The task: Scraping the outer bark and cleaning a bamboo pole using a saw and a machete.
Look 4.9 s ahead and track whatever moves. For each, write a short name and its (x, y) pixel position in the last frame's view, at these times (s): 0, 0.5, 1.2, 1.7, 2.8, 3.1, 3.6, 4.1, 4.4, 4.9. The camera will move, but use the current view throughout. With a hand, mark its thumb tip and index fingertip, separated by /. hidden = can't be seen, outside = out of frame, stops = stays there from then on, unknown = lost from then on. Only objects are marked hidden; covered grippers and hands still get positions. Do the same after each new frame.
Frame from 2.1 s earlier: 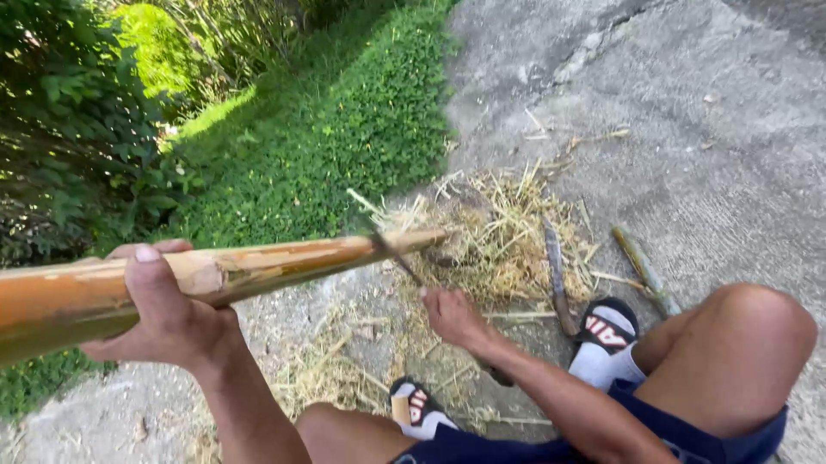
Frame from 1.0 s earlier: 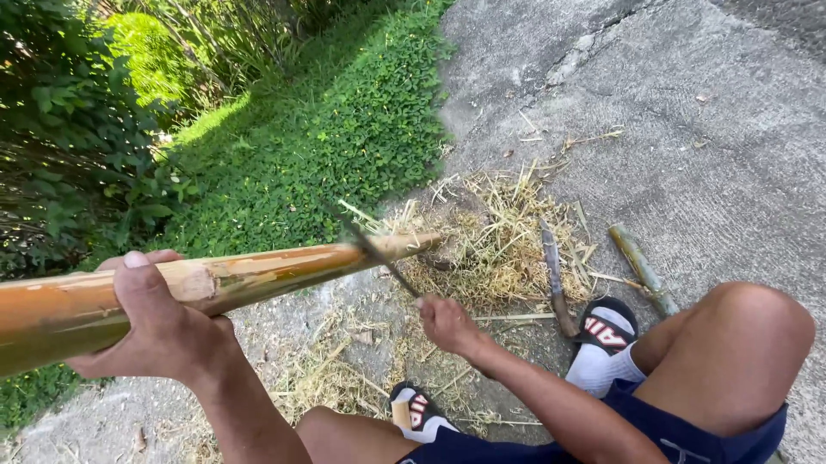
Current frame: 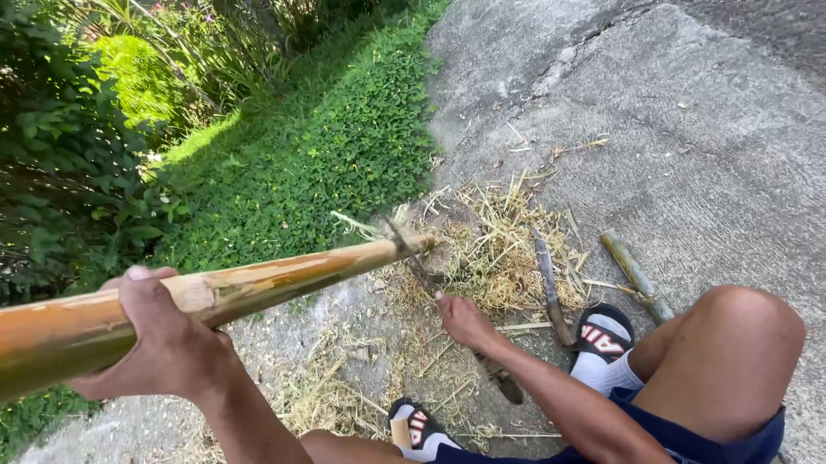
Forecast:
long bamboo pole: (230, 294) (227, 281) (224, 231) (206, 185) (237, 139) (218, 187) (248, 301) (253, 339) stops
long dark machete with wrapped handle: (439, 296) (448, 294) (521, 332) (511, 334) stops
shorter knife with wooden handle: (549, 286) (549, 286) (549, 286) (544, 297) (540, 266) (504, 249) (415, 279) (408, 290) (414, 272) (417, 269)
left hand: (131, 276)/(63, 302) (129, 253)/(57, 274) (120, 186)/(94, 194) (226, 162)/(120, 179) (352, 183)/(285, 164) (242, 155)/(181, 157) (259, 275)/(196, 278) (260, 313)/(175, 334) (269, 310)/(201, 317) (263, 308)/(181, 322)
right hand: (441, 292)/(440, 313) (456, 303)/(459, 325) (516, 335)/(524, 347) (526, 335)/(543, 316) (528, 287)/(532, 293) (501, 278)/(502, 267) (434, 308)/(431, 309) (435, 308)/(433, 316) (439, 314)/(438, 324) (439, 315)/(439, 328)

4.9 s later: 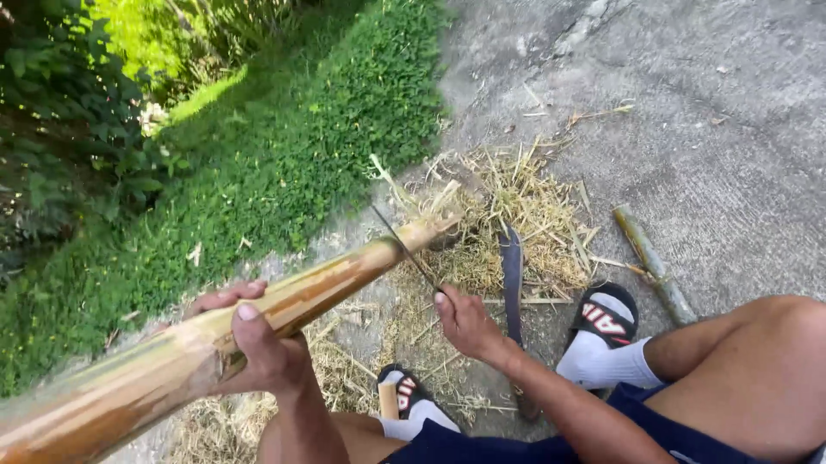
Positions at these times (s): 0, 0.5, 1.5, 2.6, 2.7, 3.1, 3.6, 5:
long bamboo pole: (230, 342) (230, 350) (227, 343) (248, 351) (252, 351) (270, 358) stops
shorter knife with wooden handle: (416, 260) (415, 278) (409, 268) (447, 266) (445, 264) (410, 266) (413, 268) (428, 261)
left hand: (239, 310)/(146, 325) (245, 321)/(153, 342) (244, 313)/(147, 334) (271, 316)/(174, 343) (274, 317)/(183, 345) (292, 326)/(200, 357) (291, 324)/(201, 353) (291, 324)/(207, 350)
right hand: (438, 308)/(438, 321) (442, 301)/(440, 309) (443, 300)/(440, 302) (452, 294)/(449, 286) (445, 298)/(449, 283) (417, 314)/(414, 294) (420, 317)/(417, 312) (439, 314)/(430, 299)

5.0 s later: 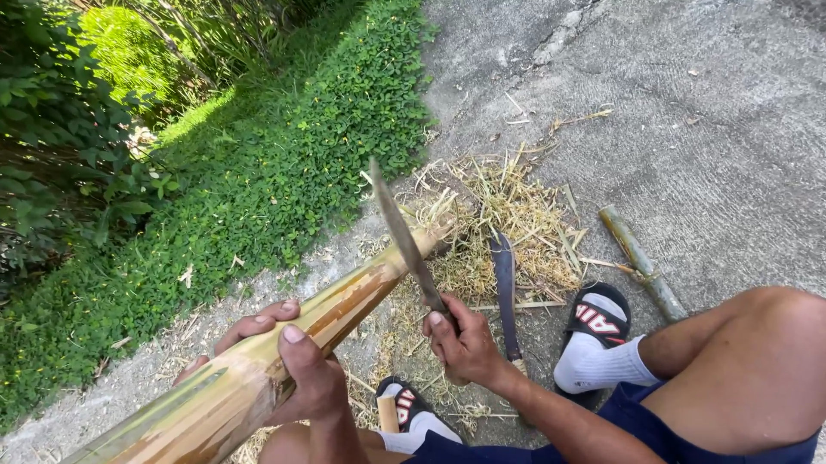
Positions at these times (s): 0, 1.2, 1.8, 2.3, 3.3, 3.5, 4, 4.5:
long bamboo pole: (265, 362) (233, 361) (224, 350) (222, 344) (235, 335) (230, 332) (235, 326) (235, 320)
shorter knife with wooden handle: (419, 267) (419, 268) (412, 272) (428, 270) (394, 276) (436, 261) (402, 282) (423, 273)
left hand: (282, 332)/(197, 361) (257, 328)/(153, 356) (253, 314)/(147, 349) (252, 307)/(156, 330) (261, 296)/(194, 311) (258, 296)/(160, 323) (257, 286)/(195, 296) (263, 291)/(176, 302)
right hand: (431, 318)/(421, 304) (428, 304)/(420, 303) (425, 306)/(416, 306) (435, 298)/(427, 300) (423, 318)/(420, 285) (443, 303)/(444, 273) (427, 317)/(423, 289) (434, 310)/(432, 278)

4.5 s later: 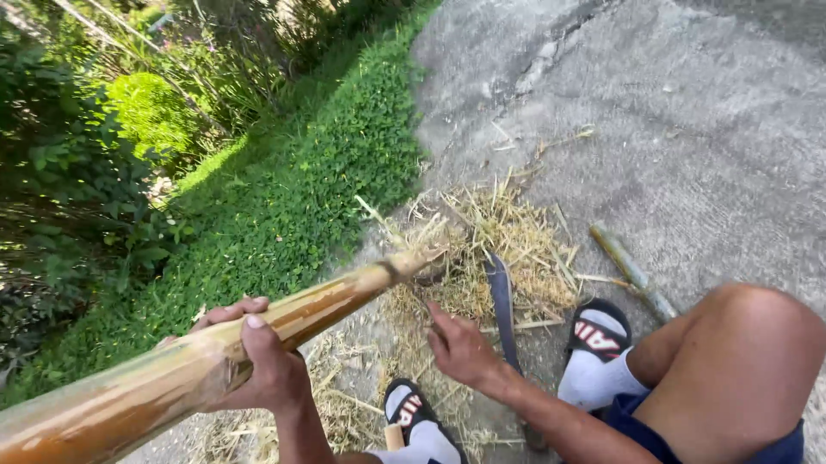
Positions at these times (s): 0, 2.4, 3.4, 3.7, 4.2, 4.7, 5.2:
long bamboo pole: (226, 351) (231, 298) (220, 313) (227, 309) (243, 312) (249, 321) (249, 316)
shorter knife with wooden handle: (413, 291) (402, 324) (382, 280) (411, 277) (399, 283) (425, 293) (385, 289)
left hand: (250, 321)/(171, 338) (99, 346)/(134, 298) (115, 336)/(117, 327) (117, 341)/(127, 336) (110, 357)/(137, 334) (119, 355)/(135, 348) (127, 348)/(132, 345)
right hand: (426, 327)/(422, 296) (466, 413)/(415, 393) (414, 307)/(419, 301) (420, 301)/(430, 302) (420, 313)/(426, 315) (437, 312)/(443, 313) (409, 318)/(415, 319)

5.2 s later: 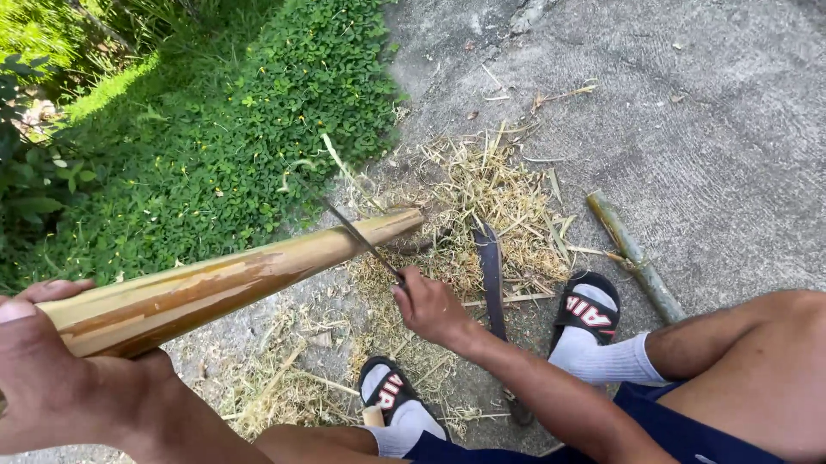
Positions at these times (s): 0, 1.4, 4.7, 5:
long bamboo pole: (226, 281) (235, 270) (221, 343) (225, 336)
shorter knife with wooden handle: (374, 251) (438, 242) (425, 257) (401, 264)
left hand: (44, 324)/(52, 319) (46, 332)/(49, 316) (59, 453)/(5, 438) (65, 444)/(32, 421)
right hand: (401, 286)/(405, 286) (445, 264)/(448, 272) (436, 273)/(439, 289) (418, 279)/(422, 295)

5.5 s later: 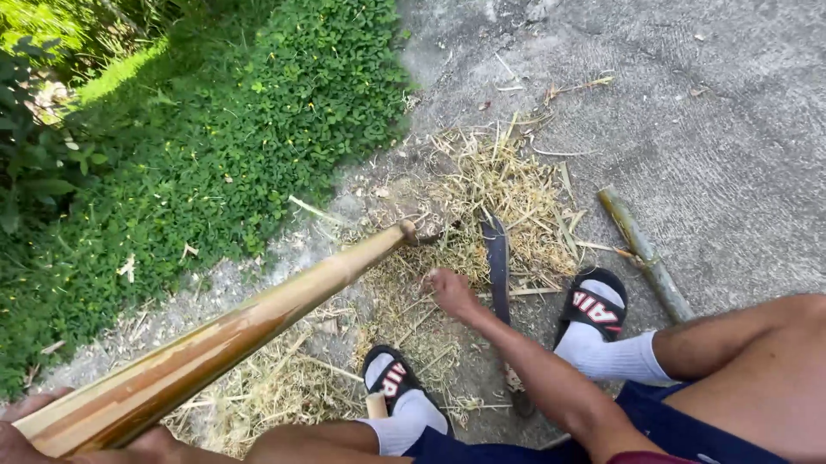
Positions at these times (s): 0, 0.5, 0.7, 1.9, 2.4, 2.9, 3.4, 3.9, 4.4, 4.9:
shorter knife with wooden handle: (421, 254) (415, 246) (425, 253) (433, 248) (403, 267) (399, 264) (372, 275) (404, 269) (397, 264) (397, 258)
left hand: (51, 458)/(55, 420) (38, 450)/(7, 413) (92, 416)/(12, 440) (39, 431)/(59, 381) (55, 428)/(87, 398) (47, 413)/(26, 398) (37, 414)/(32, 393) (38, 416)/(35, 392) (43, 421)/(25, 413) (54, 399)/(25, 403)
right hand: (431, 271)/(433, 288) (428, 270)/(427, 287) (435, 268)/(436, 284) (446, 264)/(449, 287) (418, 287)/(421, 305) (418, 281)/(423, 302) (403, 304)/(413, 315) (428, 280)/(428, 299) (427, 281)/(432, 300) (422, 274)/(426, 294)

